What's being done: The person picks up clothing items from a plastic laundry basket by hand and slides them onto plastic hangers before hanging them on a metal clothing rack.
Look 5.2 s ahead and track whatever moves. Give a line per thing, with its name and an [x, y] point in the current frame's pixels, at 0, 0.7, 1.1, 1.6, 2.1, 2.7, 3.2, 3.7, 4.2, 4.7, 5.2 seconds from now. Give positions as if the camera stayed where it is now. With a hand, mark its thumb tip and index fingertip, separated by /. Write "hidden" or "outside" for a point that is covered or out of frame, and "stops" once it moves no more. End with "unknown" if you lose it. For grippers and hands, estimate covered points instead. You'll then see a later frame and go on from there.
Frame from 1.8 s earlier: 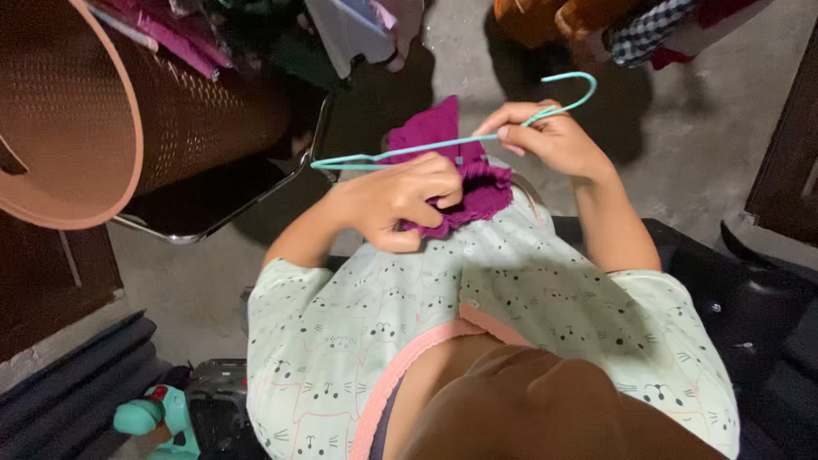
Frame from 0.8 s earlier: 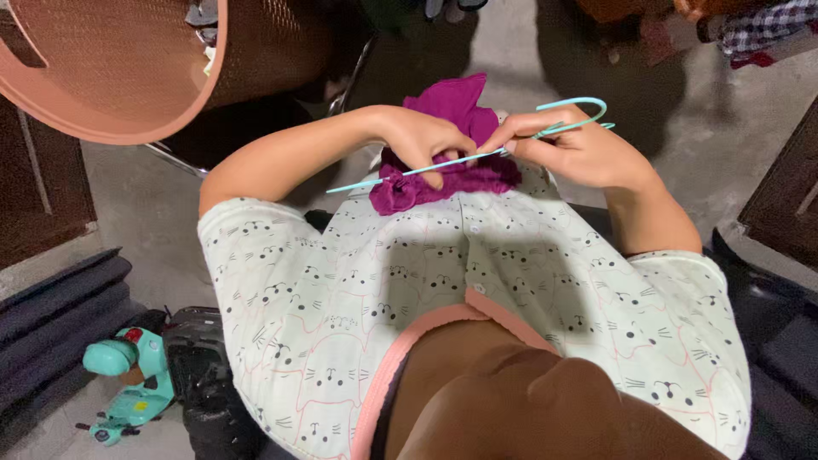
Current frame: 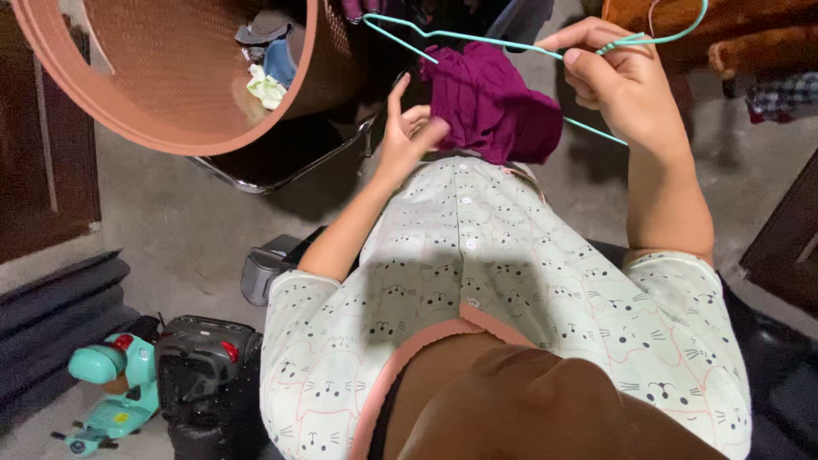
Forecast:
teal plastic hanger: [562, 64] [591, 96] [551, 93] [483, 157] [380, 174] [276, 196] [310, 238] [311, 219] [284, 215] [388, 195] [482, 166]
magenta garment: [489, 102] [521, 128] [544, 153] [495, 193] [413, 201] [361, 225] [360, 239] [356, 217] [346, 205] [401, 210] [441, 159]
taupe and grey bra: [266, 26] [266, 26] [266, 26] [266, 26] [266, 26] [266, 26] [266, 26] [372, 134] [373, 80] [421, 148] [490, 48]
left hand: [420, 113]/[422, 83] [475, 161]/[447, 134] [509, 196]/[501, 189] [481, 245]/[467, 237] [399, 266]/[391, 251] [338, 289]/[331, 275] [351, 307]/[346, 295] [352, 288]/[343, 278] [344, 283]/[334, 271] [381, 271]/[373, 258] [410, 214]/[407, 201]
right hand: [567, 60]/[546, 54] [589, 96]/[566, 104] [548, 101]/[532, 108] [530, 156]/[527, 133] [501, 169]/[482, 171] [433, 114]/[440, 101] [436, 111]/[434, 97] [429, 127]/[421, 111] [425, 42]/outside [467, 145]/[439, 151] [492, 83]/[480, 20]

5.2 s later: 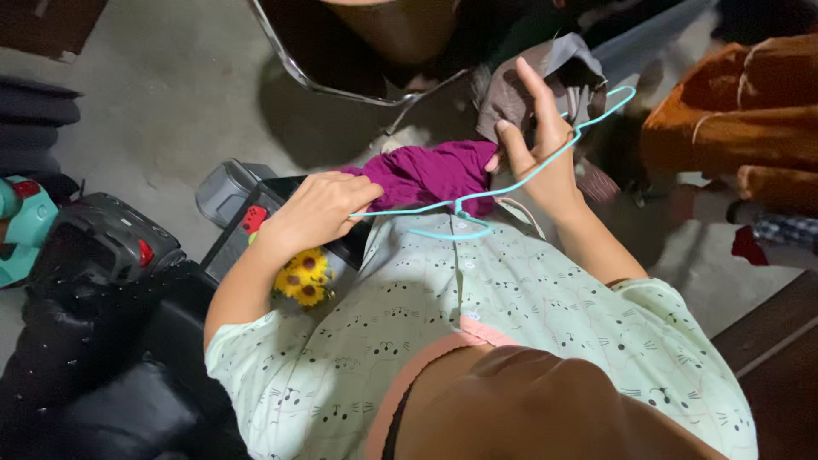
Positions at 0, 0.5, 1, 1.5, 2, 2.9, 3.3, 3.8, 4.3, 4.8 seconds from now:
teal plastic hanger: [458, 202] [462, 194] [453, 172] [428, 150] [430, 153] [434, 161] [440, 168] [437, 162] [374, 154] [278, 167]
magenta garment: [424, 175] [387, 189] [401, 191] [412, 173] [406, 174] [402, 178] [408, 184] [406, 176] [371, 175] [296, 175]
taupe and grey bra: [537, 89] [448, 152] [424, 144] [482, 126] [480, 141] [482, 145] [479, 116] [463, 121] [421, 100] [336, 110]
left hand: [368, 211]/[371, 196] [365, 210]/[373, 197] [365, 205]/[371, 194] [363, 204]/[367, 194] [365, 204]/[364, 195] [361, 205]/[359, 194] [363, 213]/[372, 199] [360, 206]/[362, 193] [328, 222]/[324, 210] [249, 229]/[247, 216]
right hand: [504, 132]/[522, 72] [459, 135]/[445, 107] [433, 166]/[417, 139] [483, 144]/[488, 116] [502, 145]/[535, 117] [503, 148]/[510, 136] [485, 137]/[488, 121] [471, 126]/[487, 100] [449, 124]/[447, 107] [390, 137]/[387, 130]

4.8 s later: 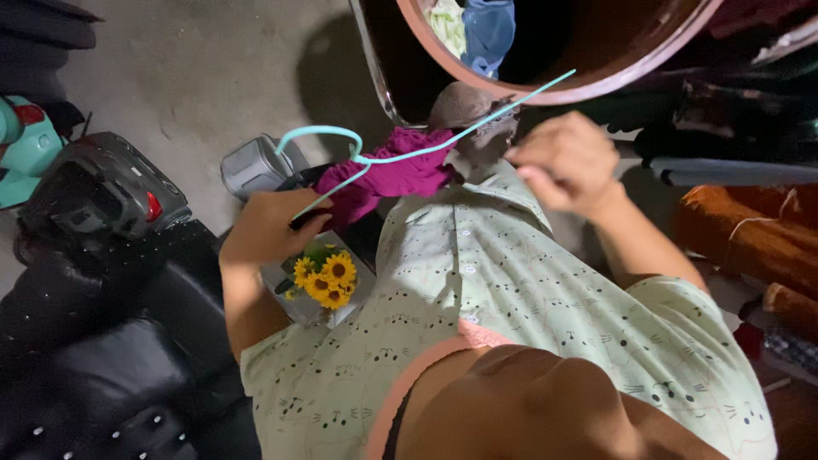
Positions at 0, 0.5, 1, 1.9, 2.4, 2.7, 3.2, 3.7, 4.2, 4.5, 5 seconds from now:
teal plastic hanger: [369, 162] [346, 161] [364, 188] [364, 105] [409, 90] [444, 86] [527, 120] [538, 139] [554, 119] [577, 77] [573, 44]
magenta garment: [386, 174] [360, 181] [347, 203] [382, 141] [428, 138] [448, 139] [487, 133] [462, 147] [488, 90] [500, 85] [501, 68]
taupe and grey bra: [470, 125] [441, 147] [415, 170] [449, 90] [515, 110] [533, 123] [558, 116] [578, 151] hidden hidden hidden
blue bra: [487, 32] [487, 32] [450, 63] outside [802, 27] outside outside [766, 59] outside outside outside
left hand: [329, 220]/[329, 207] [297, 222]/[300, 206] [303, 243]/[304, 230] [335, 198]/[335, 181] [368, 172]/[372, 156] [383, 169]/[390, 155] [428, 147]/[435, 136] [443, 149]/[448, 143] [454, 95]/[458, 89] [474, 89]/[479, 83] [473, 75]/[479, 65]
right hand: [514, 162]/[515, 155] [485, 121]/[487, 116] [474, 124]/[463, 74] [606, 64]/[587, 47] [634, 186]/[609, 118] [641, 200]/[607, 169] [536, 216]/[526, 211] [514, 128]/[521, 118] [574, 82]/[590, 49] [593, 74]/[617, 43] [578, 112]/[574, 109]

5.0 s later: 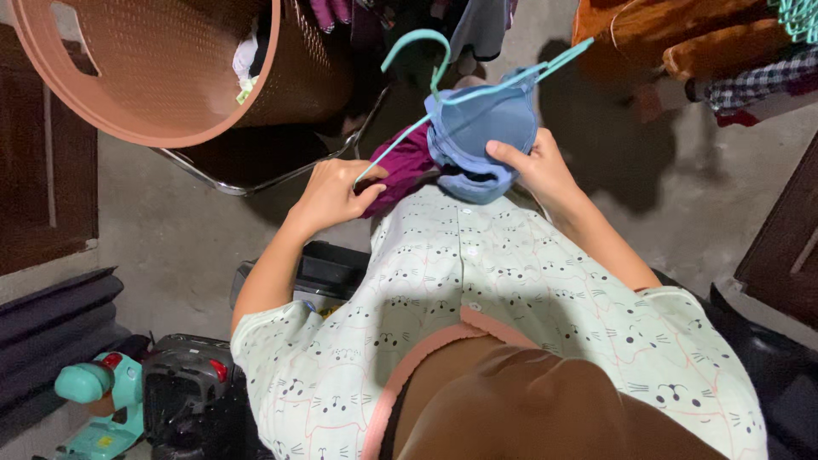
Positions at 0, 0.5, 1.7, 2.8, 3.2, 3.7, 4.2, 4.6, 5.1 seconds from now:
teal plastic hanger: [442, 105] [444, 75] [458, 95] [465, 138] [434, 138] [409, 136] [409, 138] [425, 144] [459, 105]
magenta garment: [400, 166] [404, 146] [422, 147] [423, 160] [403, 163] [400, 162] [407, 164] [406, 161] [435, 130]
taupe and grey bra: hidden hidden [486, 81] hidden hidden [457, 124] [460, 122] [465, 126] hidden
blue bra: [481, 134] [459, 133] [513, 126] [506, 121] [487, 122] [507, 116] [516, 109] [515, 108] [593, 111]
left hand: [382, 189]/[383, 177] [392, 171]/[391, 160] [390, 182]/[391, 169] [380, 195]/[383, 182] [355, 195]/[357, 184] [336, 194]/[342, 181] [338, 199]/[345, 186] [341, 194]/[344, 180] [389, 141]/[373, 104]
right hand: [488, 149]/[488, 140] [464, 172]/[464, 152] [505, 152]/[513, 114] [499, 103]/[499, 88] [493, 140]/[493, 134] [526, 117]/[525, 110] [531, 115]/[534, 99] [539, 128]/[559, 105] [506, 129]/[506, 124]

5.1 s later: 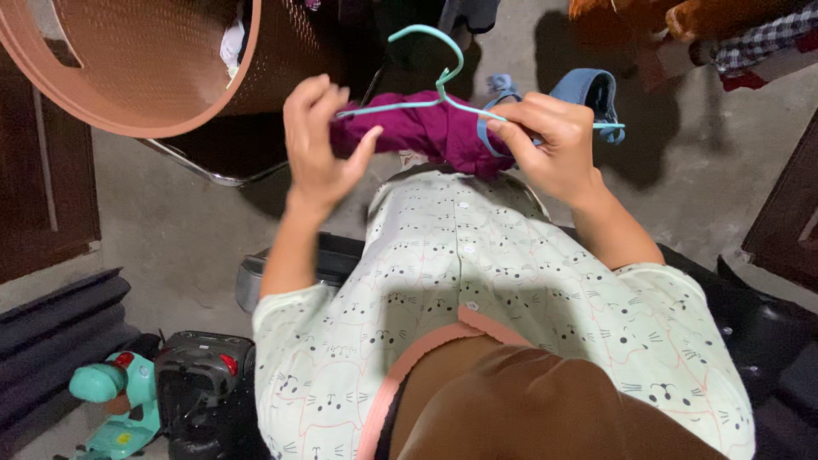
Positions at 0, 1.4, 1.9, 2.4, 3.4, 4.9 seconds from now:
teal plastic hanger: [444, 102] [378, 58] [413, 62] [387, 68] [432, 41] [505, 46]
magenta garment: [422, 130] [432, 46] [428, 29] [409, 49] [454, 29] [443, 22]
blue bra: [582, 97] [511, 87] [480, 70] [527, 98] [528, 115] [548, 145]
left hand: [377, 144]/[357, 109] [399, 78]/[397, 39] [439, 94]/[434, 47] [419, 103]/[409, 52] [458, 56]/outside [539, 130]/[521, 23]
right hand: [493, 123]/[492, 117] [549, 80]/[547, 62] [510, 80]/[503, 71] [558, 142]/[578, 115] [586, 120]/[569, 125] [535, 133]/[524, 112]

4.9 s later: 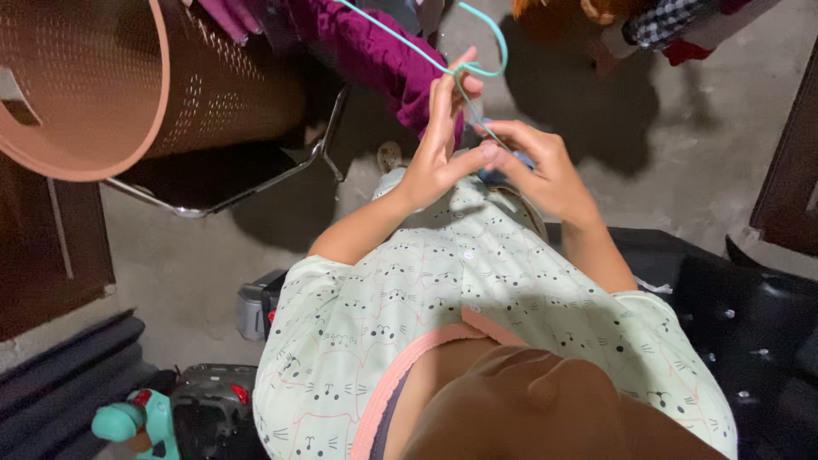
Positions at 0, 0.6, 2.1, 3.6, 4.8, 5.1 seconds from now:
teal plastic hanger: [452, 75] [569, 36] outside hidden hidden hidden
magenta garment: [390, 61] [529, 49] outside hidden hidden hidden
blue bra: [509, 164] [546, 184] hidden hidden hidden hidden
black garment: hidden hidden hidden [246, 167] [338, 114] [290, 175]
left hand: [495, 152]/[463, 55] [489, 120]/[495, 75] outside [235, 220]/[217, 203] [256, 206]/[241, 199] [241, 199]/[235, 187]
right hand: [496, 152]/[484, 132] [565, 97]/[543, 87] outside [209, 148]/[193, 148] [378, 158]/[379, 166] [284, 151]/[274, 155]

